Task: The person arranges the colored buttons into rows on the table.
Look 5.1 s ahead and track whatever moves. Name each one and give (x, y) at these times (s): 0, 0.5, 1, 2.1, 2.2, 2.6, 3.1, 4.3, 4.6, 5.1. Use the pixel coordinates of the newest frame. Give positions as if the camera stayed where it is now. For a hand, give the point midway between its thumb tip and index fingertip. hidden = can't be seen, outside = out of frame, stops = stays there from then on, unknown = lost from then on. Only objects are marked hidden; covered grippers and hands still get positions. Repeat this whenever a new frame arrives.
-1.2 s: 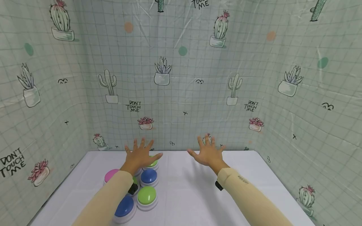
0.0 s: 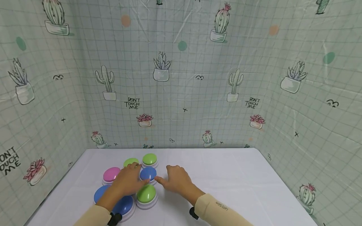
green button with white base: (147, 195) (147, 195) (147, 194) (144, 196) (145, 196) (146, 198) (151, 198) (173, 181) (177, 176) (180, 170)
left hand: (148, 171) (148, 185) (147, 194) (144, 197) (144, 197) (145, 199) (151, 199) (171, 180) (174, 175) (177, 169)
right hand: (163, 173) (155, 186) (153, 195) (150, 194) (149, 195) (151, 196) (156, 196) (177, 180) (181, 175) (184, 169)

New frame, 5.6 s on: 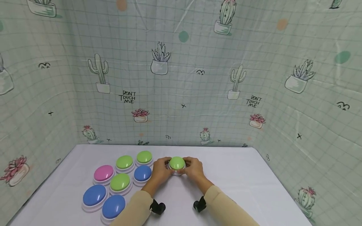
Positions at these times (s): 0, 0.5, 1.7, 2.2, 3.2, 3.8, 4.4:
left hand: (174, 163) (176, 162) (176, 161) (174, 165) (164, 185) (126, 191) (114, 206)
right hand: (182, 164) (184, 162) (185, 160) (185, 161) (181, 172) (145, 188) (127, 200)

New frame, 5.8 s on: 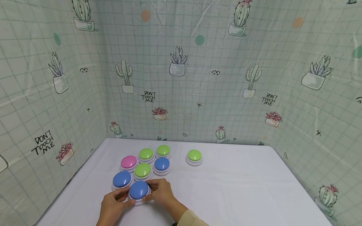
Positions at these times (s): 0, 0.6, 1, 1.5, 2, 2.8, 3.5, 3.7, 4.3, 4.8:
blue button with white base: (139, 191) (152, 191) (165, 186) (177, 178) (187, 173) (198, 170) (206, 167) (210, 165) (214, 161) (214, 159)
left hand: (136, 193) (149, 192) (161, 187) (173, 178) (183, 173) (194, 169) (203, 168) (206, 167) (212, 164) (212, 164)
right hand: (146, 189) (159, 189) (170, 185) (182, 177) (192, 172) (203, 169) (212, 167) (215, 165) (219, 162) (219, 161)

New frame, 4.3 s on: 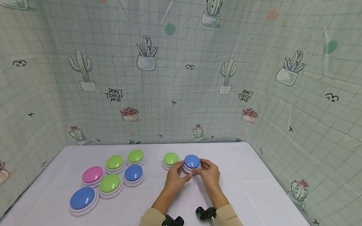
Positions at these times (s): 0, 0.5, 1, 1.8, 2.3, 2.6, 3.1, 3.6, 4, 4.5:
left hand: (189, 167) (190, 167) (188, 165) (189, 166) (189, 166) (189, 166) (189, 165) (184, 163) (163, 154) (138, 153)
right hand: (197, 164) (197, 162) (195, 162) (196, 160) (196, 159) (195, 160) (197, 159) (198, 158) (193, 157) (177, 161)

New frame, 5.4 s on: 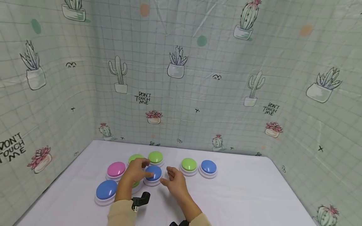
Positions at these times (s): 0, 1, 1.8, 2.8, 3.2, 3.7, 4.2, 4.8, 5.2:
blue button with white base: (153, 175) (153, 173) (155, 171) (170, 163) (175, 161) (181, 159) (187, 158) (194, 158) (199, 158)
left hand: (154, 167) (152, 172) (154, 170) (168, 162) (173, 160) (178, 159) (182, 160) (190, 160) (193, 162)
right hand: (165, 172) (160, 174) (161, 172) (176, 163) (181, 161) (186, 160) (192, 159) (200, 158) (203, 158)

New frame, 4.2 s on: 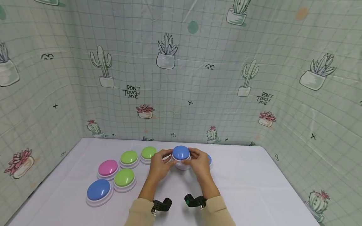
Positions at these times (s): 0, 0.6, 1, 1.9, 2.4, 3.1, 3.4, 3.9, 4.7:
blue button with white base: (181, 154) (189, 153) (193, 153) (200, 153) (204, 153) (213, 154) (216, 156) (220, 158) (224, 159)
left hand: (177, 155) (184, 155) (188, 157) (196, 159) (199, 161) (207, 166) (210, 168) (216, 172) (222, 173)
right hand: (187, 154) (194, 152) (198, 153) (206, 152) (209, 152) (217, 153) (221, 155) (225, 157) (229, 160)

